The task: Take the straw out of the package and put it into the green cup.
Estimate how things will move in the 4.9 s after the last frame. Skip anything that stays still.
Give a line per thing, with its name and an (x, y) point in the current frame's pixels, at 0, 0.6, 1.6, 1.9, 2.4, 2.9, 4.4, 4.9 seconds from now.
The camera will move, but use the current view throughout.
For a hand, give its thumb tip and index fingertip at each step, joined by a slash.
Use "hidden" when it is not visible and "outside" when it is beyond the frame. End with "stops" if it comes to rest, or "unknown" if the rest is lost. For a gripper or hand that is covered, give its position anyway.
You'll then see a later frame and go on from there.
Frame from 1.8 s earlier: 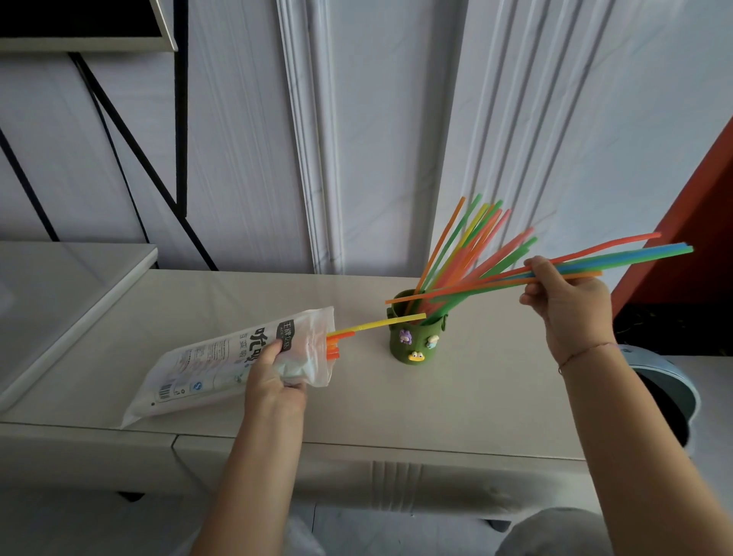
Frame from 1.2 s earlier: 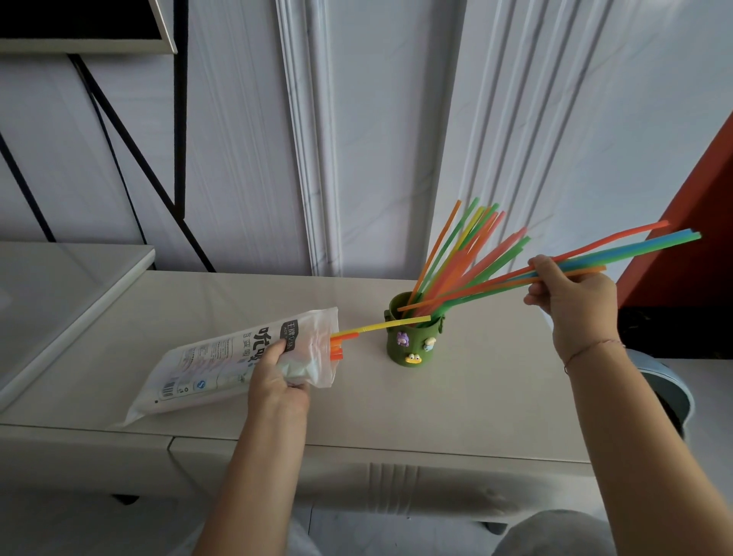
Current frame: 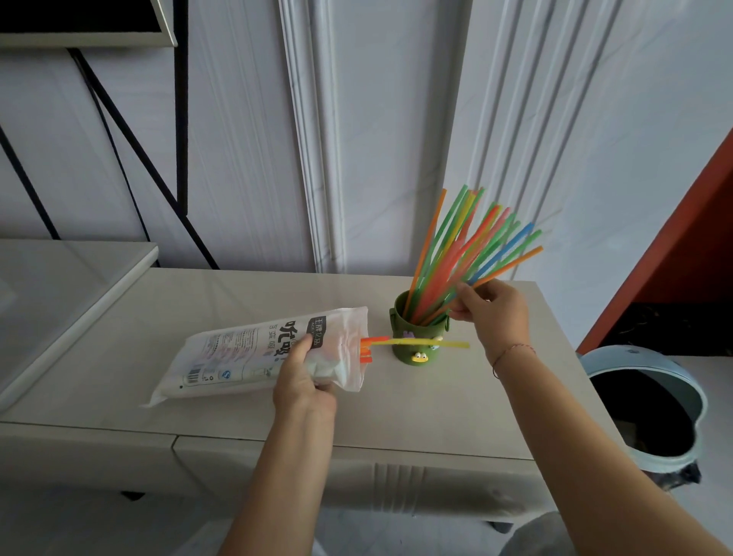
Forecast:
white plastic straw package: (266, 354) (262, 336) (283, 341) (300, 343) (315, 339) (311, 340) (276, 354) (287, 350)
bunch of blue, green and orange straws: (479, 276) (500, 268) stops
bunch of orange and yellow straws: (378, 343) (402, 349) (423, 330) (442, 329) (468, 328) (481, 321) (543, 273) (498, 286)
left hand: (318, 329)/(308, 332) (328, 317)/(308, 320) (341, 324)/(329, 321) (355, 323)/(343, 326) (369, 322)/(356, 323) (367, 323)/(356, 326) (334, 336)/(324, 336) (344, 333)/(334, 334)
right hand: (461, 284)/(460, 297) (449, 326)/(416, 344) (444, 312)/(446, 324) (452, 316)/(446, 321) (459, 320)/(449, 315) (480, 305)/(468, 310) (505, 269)/(499, 277) (449, 299)/(451, 316)

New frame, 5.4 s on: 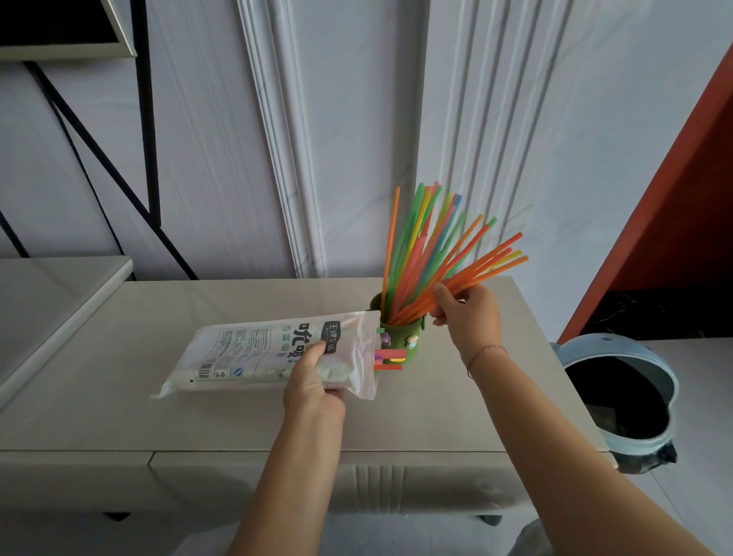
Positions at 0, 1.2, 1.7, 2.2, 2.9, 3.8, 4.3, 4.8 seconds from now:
white plastic straw package: (275, 353) (258, 320) (288, 343) (267, 356) (280, 355) (238, 368) (250, 364) (262, 359)
bunch of orange and yellow straws: (456, 283) (432, 267) stops
bunch of purple and pink straws: (387, 359) (402, 348) (407, 334) (405, 330) (434, 335) (495, 277) (453, 284) (453, 285)
bunch of pink, orange and green straws: hidden hidden hidden hidden hidden (356, 324) (368, 326) (381, 328)
left hand: (332, 336)/(320, 337) (333, 319)/(310, 315) (337, 322)/(330, 321) (319, 332)/(309, 333) (334, 333)/(322, 336) (295, 338)/(284, 341) (306, 338)/(297, 342) (315, 334)/(304, 340)
right hand: (440, 284)/(437, 296) (404, 335)/(397, 340) (409, 322)/(402, 314) (433, 309)/(432, 309) (413, 321)/(406, 325) (465, 272)/(463, 280) (419, 296)/(421, 304) (432, 289)/(431, 301)

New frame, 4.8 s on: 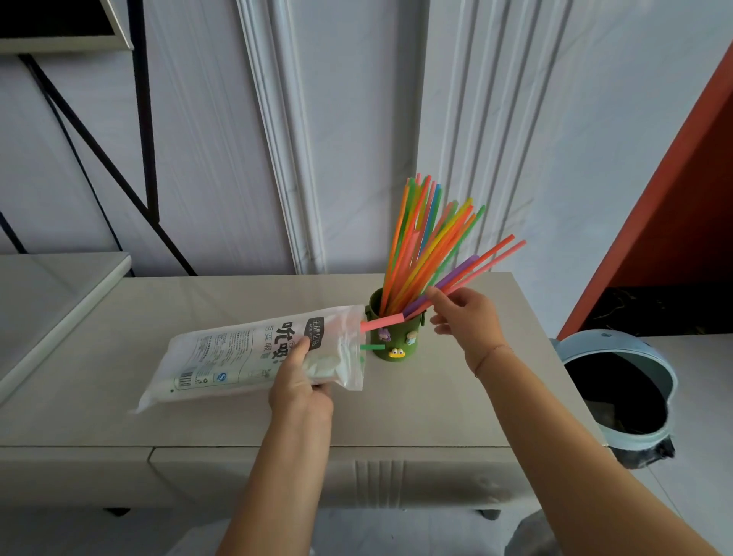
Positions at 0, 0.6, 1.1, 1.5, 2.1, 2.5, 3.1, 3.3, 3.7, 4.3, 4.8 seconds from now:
white plastic straw package: (261, 355) (258, 303) (265, 344) (249, 355) (263, 356) (273, 359) (234, 366) (236, 363) (248, 363) (250, 362) (255, 359)
bunch of pink, orange and green straws: (380, 324) (411, 364) (388, 343) (392, 340) (415, 326) (435, 326) (494, 287) (510, 272) (484, 261) (456, 271) (451, 282)
bunch of green, yellow and blue straws: hidden hidden hidden (360, 359) (370, 355) (381, 360) (342, 353) (345, 353) (354, 356) stops
left hand: (315, 330)/(303, 336) (344, 321)/(310, 310) (322, 328)/(308, 329) (305, 334)/(292, 335) (315, 334)/(302, 335) (325, 337)/(313, 338) (293, 337)/(282, 339) (293, 336)/(284, 339) (303, 337)/(291, 339) (305, 339)/(292, 340) (309, 338)/(297, 341)
right hand: (432, 284)/(430, 297) (414, 335)/(394, 341) (398, 339)/(391, 342) (438, 330)/(429, 336) (413, 319)/(401, 317) (400, 328)/(392, 324) (449, 287)/(446, 291) (465, 272)/(460, 274) (435, 280)/(434, 286) (441, 270)/(442, 283) (440, 273)/(442, 279)

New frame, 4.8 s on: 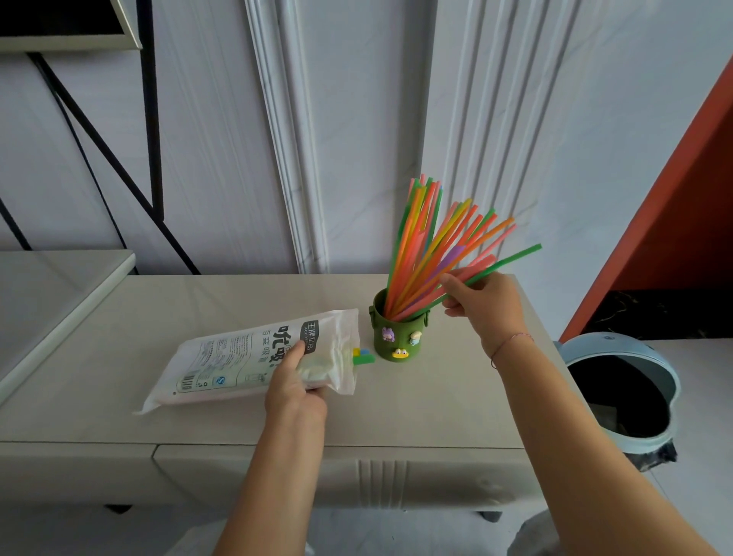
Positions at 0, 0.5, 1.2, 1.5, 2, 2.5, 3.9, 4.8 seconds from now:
white plastic straw package: (259, 358) (264, 356) (253, 306) (248, 326) (277, 349) (268, 354) (259, 355) (265, 348)
bunch of green, yellow and blue straws: (362, 357) (370, 356) (394, 358) (392, 335) (412, 328) (425, 328) (451, 274) (451, 276)
left hand: (313, 338)/(301, 340) (319, 333)/(304, 335) (334, 313)/(304, 306) (317, 318)/(297, 320) (333, 332)/(318, 337) (325, 337)/(309, 343) (315, 336)/(302, 341) (324, 333)/(308, 337)
right hand: (445, 274)/(446, 280) (432, 302)/(439, 304) (386, 343)/(381, 346) (406, 334)/(405, 334) (402, 320)/(392, 316) (414, 318)/(405, 321) (414, 297)/(423, 312) (421, 329)/(414, 342)

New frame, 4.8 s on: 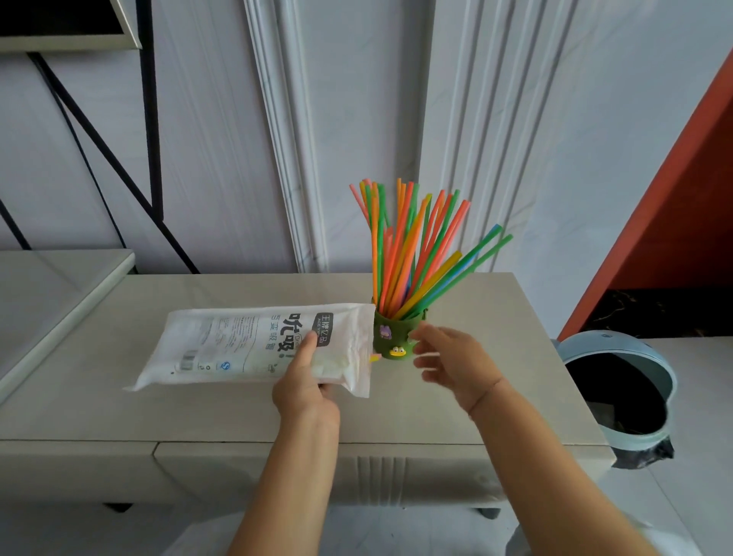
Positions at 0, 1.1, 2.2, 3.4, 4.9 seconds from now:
white plastic straw package: (263, 346) (246, 360) (260, 357) (248, 362) (238, 350)
bunch of pink, green and yellow straws: hidden (391, 340) (420, 324) (495, 267) (442, 278)
left hand: (321, 331)/(305, 335) (306, 337)/(293, 346) (319, 337)/(304, 344) (309, 341)/(295, 346) (308, 336)/(291, 344)
right hand: (417, 326)/(410, 339) (428, 317)/(427, 319) (399, 322)/(391, 323) (464, 264)/(460, 273) (421, 330)/(416, 330)

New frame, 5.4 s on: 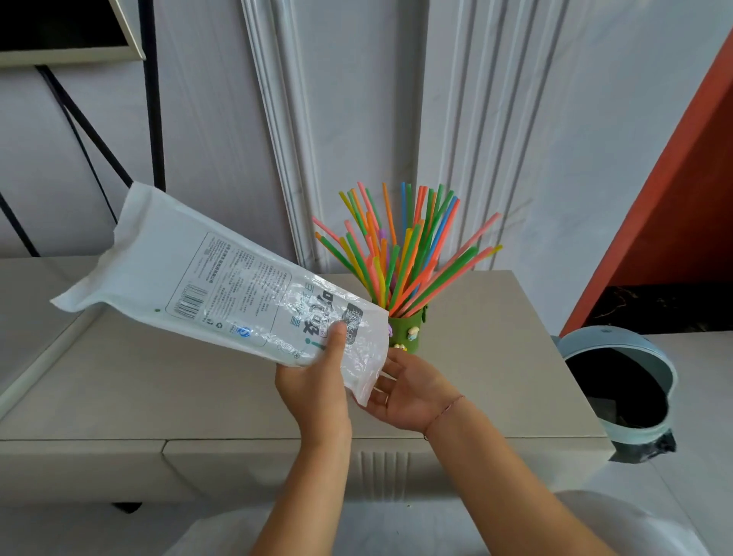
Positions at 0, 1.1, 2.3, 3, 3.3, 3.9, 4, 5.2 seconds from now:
white plastic straw package: (238, 289) (241, 347) (243, 358) (248, 358) (255, 356) (254, 354) (256, 352) (226, 330)
bunch of orange, pink and yellow straws: hidden (400, 335) (519, 274) (468, 273) (456, 273) (448, 281) (447, 279) (441, 277)
left hand: (340, 323)/(306, 313) (295, 333)/(288, 343) (297, 337)/(290, 346) (299, 339)/(293, 347) (306, 338)/(299, 348) (308, 336)/(299, 344) (307, 335)/(298, 343) (301, 332)/(287, 336)
right hand: (370, 352)/(358, 359) (438, 317)/(436, 321) (465, 272)/(461, 281) (421, 292)/(422, 290) (430, 290)/(426, 307) (429, 296)/(424, 302) (428, 298)/(421, 305) (383, 360)/(379, 361)

